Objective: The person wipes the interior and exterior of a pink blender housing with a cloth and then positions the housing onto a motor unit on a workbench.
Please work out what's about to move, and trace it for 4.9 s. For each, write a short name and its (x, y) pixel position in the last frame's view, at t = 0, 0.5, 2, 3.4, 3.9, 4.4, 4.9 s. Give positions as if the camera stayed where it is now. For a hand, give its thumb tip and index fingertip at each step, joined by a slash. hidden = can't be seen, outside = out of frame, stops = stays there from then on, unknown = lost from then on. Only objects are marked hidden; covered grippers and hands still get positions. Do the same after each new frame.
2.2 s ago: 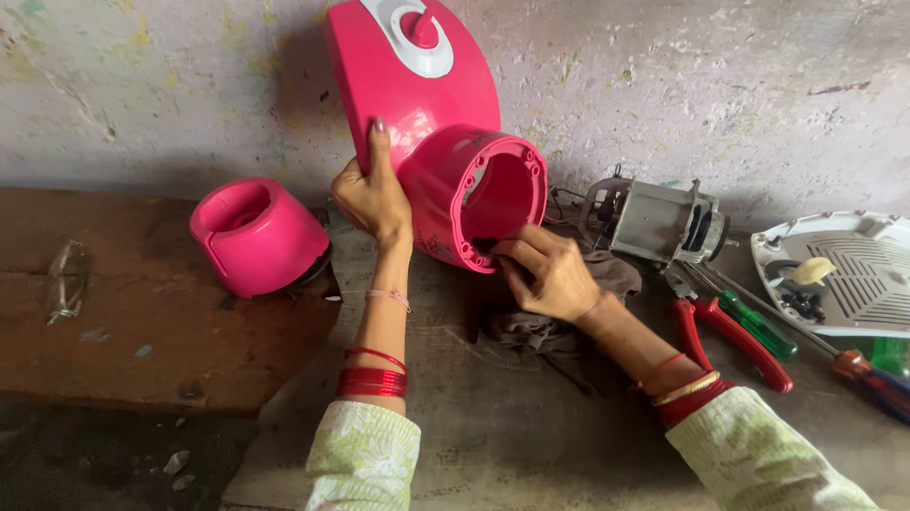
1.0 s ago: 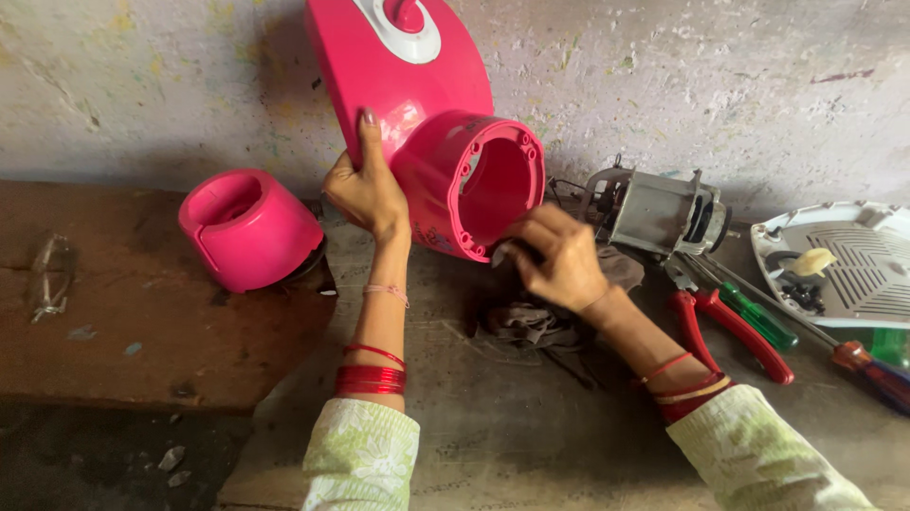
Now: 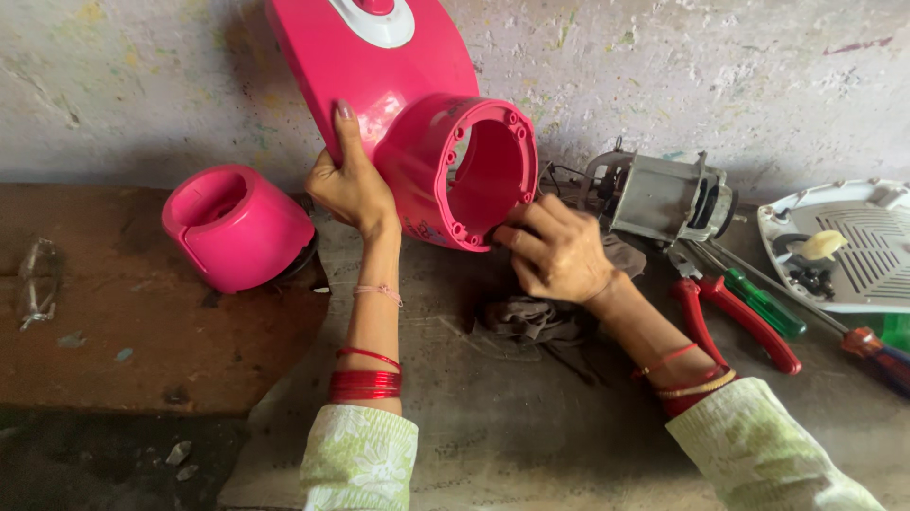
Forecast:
left hand: (342, 107)/(370, 140) (347, 108)/(371, 135) (344, 108)/(372, 139) (357, 105)/(370, 121) (358, 103)/(374, 122) (358, 103)/(367, 120) (357, 102)/(373, 125)
right hand: (520, 251)/(499, 233) (490, 238)/(492, 226) (534, 223)/(513, 207) (487, 230)/(487, 222) (493, 239)/(475, 229) (490, 236)/(477, 227) (507, 247)/(478, 226)

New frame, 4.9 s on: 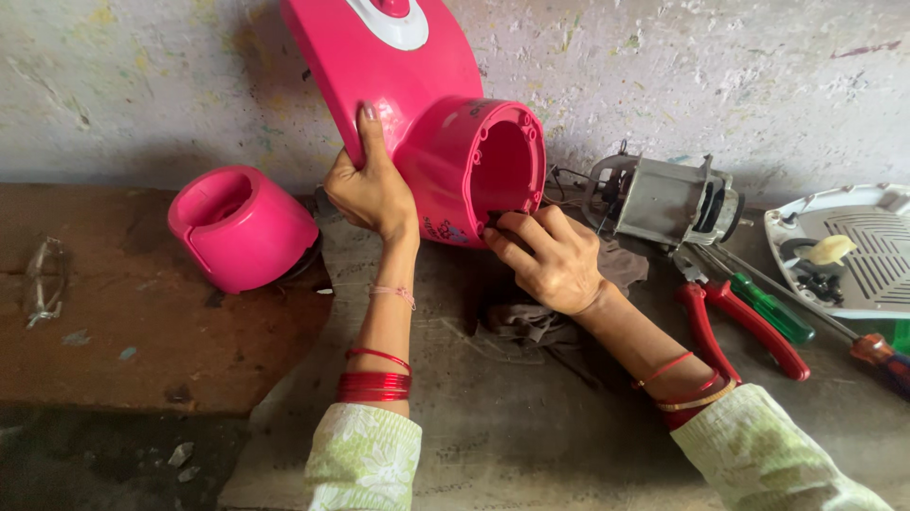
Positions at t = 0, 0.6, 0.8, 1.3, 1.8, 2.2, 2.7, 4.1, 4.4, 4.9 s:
pink blender housing with dial: (418, 111) (419, 113) (419, 112) (418, 112) (421, 114) (417, 115) (416, 115) (431, 123) stops
dark brown cloth: (552, 309) (557, 311) (553, 313) (549, 298) (547, 303) (546, 304) (548, 303) (553, 296) (551, 285) (556, 286)
left hand: (368, 108)/(384, 130) (364, 109)/(377, 129) (368, 109)/(382, 132) (359, 110)/(382, 139) (361, 109)/(379, 130) (359, 111)/(376, 131) (355, 111)/(380, 140) (376, 101)/(393, 133) (385, 102)/(393, 125) (378, 97)/(386, 116)
right hand: (516, 253)/(488, 232) (498, 247)/(490, 235) (504, 250)/(491, 235) (554, 221)/(546, 211) (528, 237)/(525, 224) (528, 242)/(523, 230) (536, 239)/(535, 225) (551, 208)/(555, 206) (580, 179)/(589, 177) (534, 221)/(531, 214)

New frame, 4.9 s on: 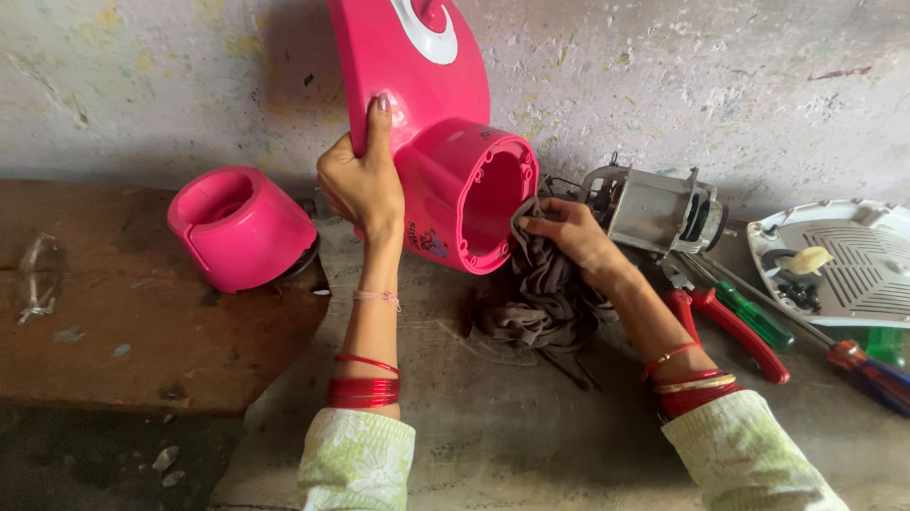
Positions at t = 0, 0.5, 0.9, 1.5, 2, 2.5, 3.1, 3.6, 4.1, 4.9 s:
pink blender housing with dial: (431, 128) (440, 133) (436, 130) (444, 134) (463, 138) (470, 139) (475, 141) (480, 140) (477, 143) (469, 140)
dark brown cloth: (547, 287) (551, 280) (549, 277) (542, 285) (542, 289) (536, 286) (544, 281) (543, 281) (531, 301) (526, 295)
left hand: (382, 99)/(388, 119) (404, 109)/(411, 142) (398, 107)/(403, 138) (405, 113)/(411, 143) (435, 117)/(431, 137) (446, 118)/(437, 139) (452, 124)/(443, 146) (457, 124)/(445, 139) (457, 123)/(453, 151) (439, 122)/(441, 143)
right hand: (527, 223)/(524, 218) (552, 186)/(563, 186) (542, 198)/(549, 195) (553, 199)/(563, 186) (556, 210)/(553, 202) (550, 192)/(557, 169) (582, 183)/(580, 167) (569, 199)/(568, 172) (552, 232)/(537, 186) (481, 232)/(501, 179)

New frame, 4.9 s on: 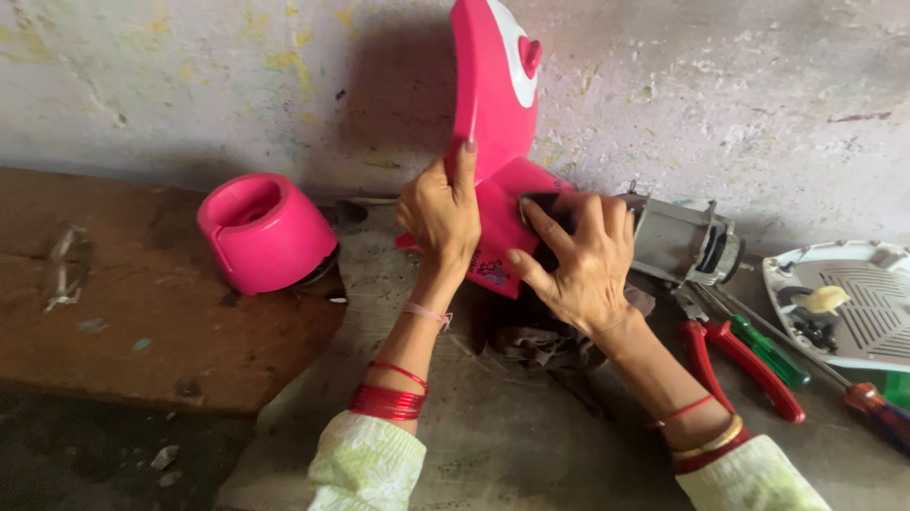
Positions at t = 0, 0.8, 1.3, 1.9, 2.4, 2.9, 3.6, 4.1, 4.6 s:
dark brown cloth: (546, 315) (539, 316) (569, 296) (549, 305) (543, 305) (555, 299) (564, 282) (560, 281) (546, 275)
right hand: (505, 251)/(528, 200) (489, 274)/(512, 200) (579, 145)/(570, 169) (489, 251)/(505, 189) (509, 264)/(512, 205) (546, 224)/(562, 177) (560, 161)/(547, 161) (523, 231)/(529, 187) (546, 195)/(546, 165)

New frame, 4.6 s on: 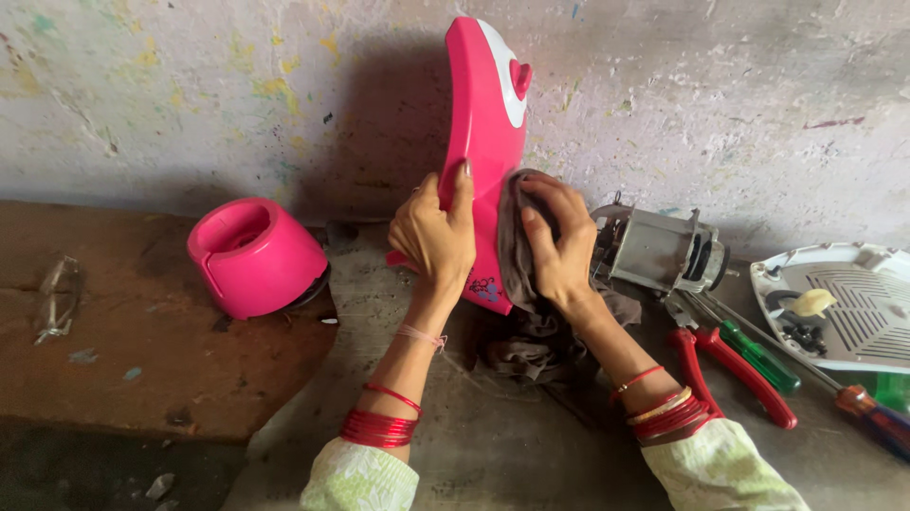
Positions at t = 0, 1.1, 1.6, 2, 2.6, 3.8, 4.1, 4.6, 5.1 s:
dark brown cloth: (532, 291) (535, 301) (528, 294) (522, 290) (533, 295) (552, 316) (544, 308) (545, 315) (554, 318)
left hand: (466, 168)/(454, 192) (491, 182)/(473, 212) (486, 172)/(461, 202) (473, 162)/(444, 174) (439, 157)/(434, 172) (421, 170)/(423, 167) (409, 166)/(422, 175) (431, 174)/(423, 168) (414, 167)/(422, 167)
right hand: (528, 212)/(527, 183) (514, 237)/(525, 183) (520, 231)/(526, 200) (513, 249)/(524, 195) (544, 220)/(537, 195) (490, 260)/(498, 218) (577, 196)/(556, 187) (520, 217)/(534, 179) (485, 262)/(488, 221)

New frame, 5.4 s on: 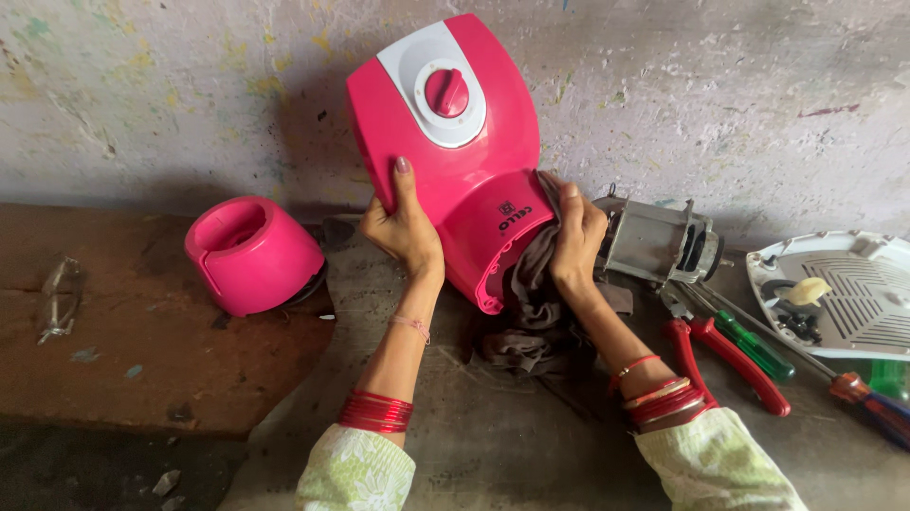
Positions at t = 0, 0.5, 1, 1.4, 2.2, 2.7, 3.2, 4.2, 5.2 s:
pink blender housing with dial: (458, 163) (438, 156) (449, 163) (439, 197) (454, 208) (450, 209) (442, 221) (448, 212) (448, 214)
left hand: (402, 161)/(411, 162) (360, 171)/(389, 175) (361, 172)/(362, 182) (380, 164)/(334, 151) (449, 154)/(412, 153) (447, 164)/(435, 163) (459, 153)/(444, 170) (478, 159)/(452, 161) (476, 160)/(452, 164)
right hand: (573, 183)/(549, 175) (519, 239)/(548, 171) (561, 207)/(560, 168) (512, 239)/(516, 195) (572, 187)/(560, 171) (503, 221)/(509, 168) (501, 239)/(495, 183) (496, 231)/(500, 199) (555, 214)/(557, 169)

